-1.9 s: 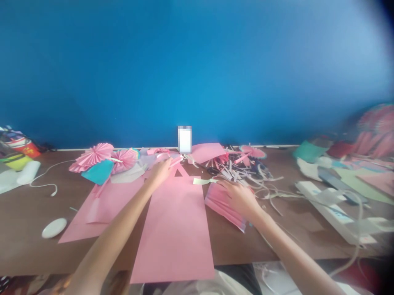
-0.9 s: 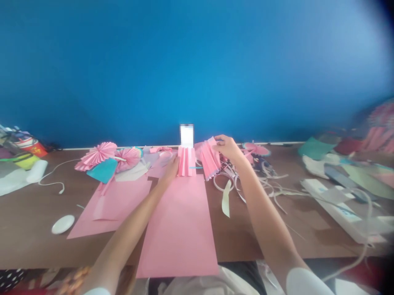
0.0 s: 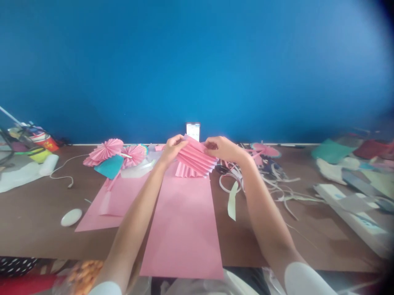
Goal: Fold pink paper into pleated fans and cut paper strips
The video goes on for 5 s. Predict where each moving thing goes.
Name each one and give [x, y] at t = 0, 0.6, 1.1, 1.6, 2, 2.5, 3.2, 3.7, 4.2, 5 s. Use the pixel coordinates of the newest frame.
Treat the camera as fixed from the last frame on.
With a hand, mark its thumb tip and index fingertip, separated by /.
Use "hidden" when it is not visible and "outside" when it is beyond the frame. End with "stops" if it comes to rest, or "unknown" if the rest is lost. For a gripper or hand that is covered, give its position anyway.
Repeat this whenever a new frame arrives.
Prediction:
pink pleated paper with lavender edges: [197, 157] [199, 162] [200, 161] [203, 162] [205, 162] [206, 161] [212, 166] [207, 166] [204, 165] [206, 149]
left hand: [189, 142]/[188, 144] [198, 152]/[194, 150] [196, 145]/[192, 143] [195, 146]/[197, 146] [197, 150]/[199, 150] [199, 148]/[202, 148] [206, 154]/[205, 154] [202, 158]/[202, 158] [204, 157]/[200, 158] [196, 151]/[196, 146]
right hand: [206, 151]/[204, 152] [201, 151]/[204, 156] [205, 147]/[202, 150] [206, 147]/[203, 146] [208, 147]/[205, 145] [208, 149]/[203, 144] [216, 152]/[211, 153] [214, 158]/[211, 159] [213, 154]/[209, 155] [219, 142]/[215, 141]

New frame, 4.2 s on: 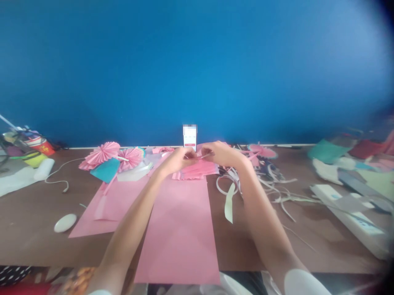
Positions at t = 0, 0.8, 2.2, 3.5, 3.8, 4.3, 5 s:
pink pleated paper with lavender edges: [200, 167] [201, 151] [205, 157] [204, 155] [202, 159] [206, 157] [214, 150]
left hand: [200, 160]/[196, 161] [191, 154]/[191, 149] [196, 147]/[197, 148] [187, 148]/[189, 149] [195, 149]/[200, 144] [197, 141]/[196, 152] [198, 150]/[195, 156]
right hand: [208, 156]/[205, 157] [214, 144]/[210, 144] [206, 147]/[204, 144] [212, 139]/[210, 137] [207, 143]/[203, 140] [208, 136]/[207, 136] [219, 130]/[220, 125]

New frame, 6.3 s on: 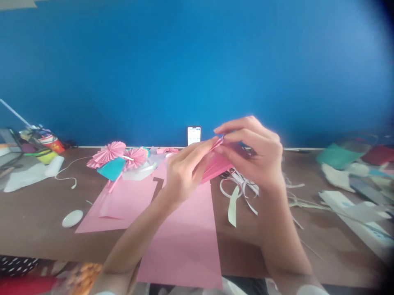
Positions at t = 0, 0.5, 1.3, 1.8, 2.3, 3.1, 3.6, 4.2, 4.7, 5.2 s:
pink pleated paper with lavender edges: [216, 163] [217, 162] [215, 166] [211, 171] [203, 144] [197, 137] [196, 139] [198, 138] [195, 142] [195, 138]
white tape backing strip: hidden hidden hidden hidden hidden [198, 145] [198, 146] [200, 147] [195, 152] [195, 146]
left hand: [209, 155]/[220, 141] [209, 157]/[222, 144] [209, 154]/[217, 146] [207, 149]/[216, 149] [196, 141]/[201, 138] [198, 136]/[199, 135] [195, 134]/[196, 136] [195, 133]/[196, 137] [195, 135]/[193, 142] [193, 136]/[194, 138]
right hand: [218, 145]/[220, 149] [221, 147]/[220, 155] [218, 147]/[213, 149] [216, 146]/[212, 150] [206, 134]/[206, 138] [198, 129]/[199, 137] [198, 134]/[200, 137] [199, 137]/[199, 138] [198, 139]/[198, 140] [197, 135]/[198, 138]

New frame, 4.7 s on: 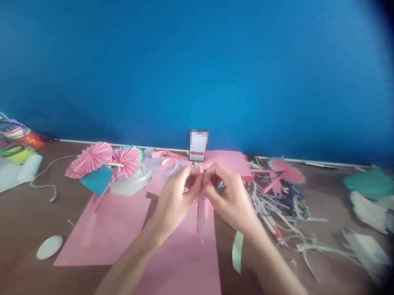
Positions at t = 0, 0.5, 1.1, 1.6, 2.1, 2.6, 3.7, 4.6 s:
pink pleated paper with lavender edges: [203, 188] [202, 179] [196, 166] [169, 156] [160, 154] [193, 184] [223, 182] [215, 179]
white tape backing strip: [202, 213] [203, 197] [207, 204] [211, 167] [267, 159] hidden hidden hidden
left hand: [203, 177]/[200, 185] [200, 176]/[201, 179] [191, 163]/[191, 175] [153, 148]/[156, 153] [143, 144]/[145, 147] [187, 162]/[187, 164] [188, 158]/[194, 159] [215, 178]/[221, 161]
right hand: [207, 182]/[208, 187] [207, 175]/[208, 183] [207, 177]/[214, 184] [235, 169]/[236, 177] [283, 159]/[282, 159] [248, 165]/[232, 162] [218, 172]/[216, 163] [222, 159]/[215, 146]

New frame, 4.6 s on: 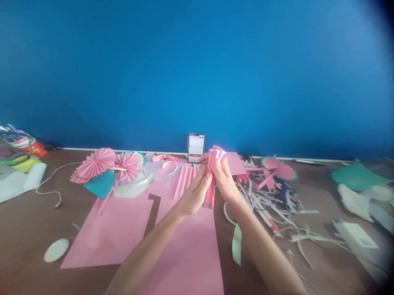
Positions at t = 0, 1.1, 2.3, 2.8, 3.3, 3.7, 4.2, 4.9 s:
pink pleated paper with lavender edges: [211, 175] [214, 160] [230, 155] [240, 151] [236, 155] [212, 170] stops
pink pleated paper: [185, 181] [185, 181] [199, 182] [198, 185] [189, 171] [185, 166] [192, 165] [199, 164]
left hand: [211, 173]/[216, 159] [204, 177]/[208, 183] [203, 181]/[188, 170] [195, 183]/[189, 173] [180, 166]/[178, 162] [183, 159]/[181, 165] [195, 159]/[195, 162] [207, 167]/[207, 162]
right hand: [216, 156]/[210, 146] [207, 162]/[211, 172] [223, 152]/[226, 154] [235, 148]/[237, 151] [231, 152]/[232, 152] [209, 167]/[208, 167] [211, 168]/[209, 170] [213, 165]/[211, 167]

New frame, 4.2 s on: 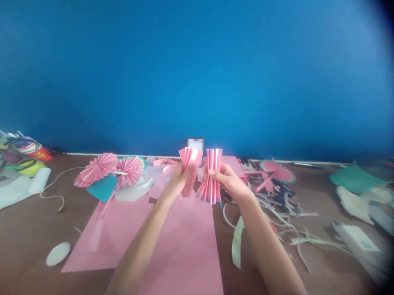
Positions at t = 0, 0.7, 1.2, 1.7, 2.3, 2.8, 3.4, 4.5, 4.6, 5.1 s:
pink pleated paper with lavender edges: [211, 175] [212, 174] [213, 173] [206, 171] [202, 174] [202, 175] [203, 174] [200, 175] stops
pink pleated paper: [190, 168] [196, 167] [203, 174] [189, 162] [190, 166] [190, 165] [192, 166] [192, 168] [192, 167] [190, 170]
left hand: [193, 162]/[194, 166] [205, 169]/[205, 165] [210, 177]/[214, 176] [192, 162]/[200, 164] [192, 164]/[200, 165] [191, 164]/[198, 174] [194, 166]/[200, 168] unknown
right hand: [208, 171]/[207, 173] [211, 168]/[208, 170] [212, 167]/[210, 170] [201, 169]/[199, 169] [195, 174]/[196, 177] [196, 175]/[199, 179] [198, 174]/[199, 178] [198, 174]/[201, 181] [198, 174]/[201, 181] [195, 173]/[192, 173]

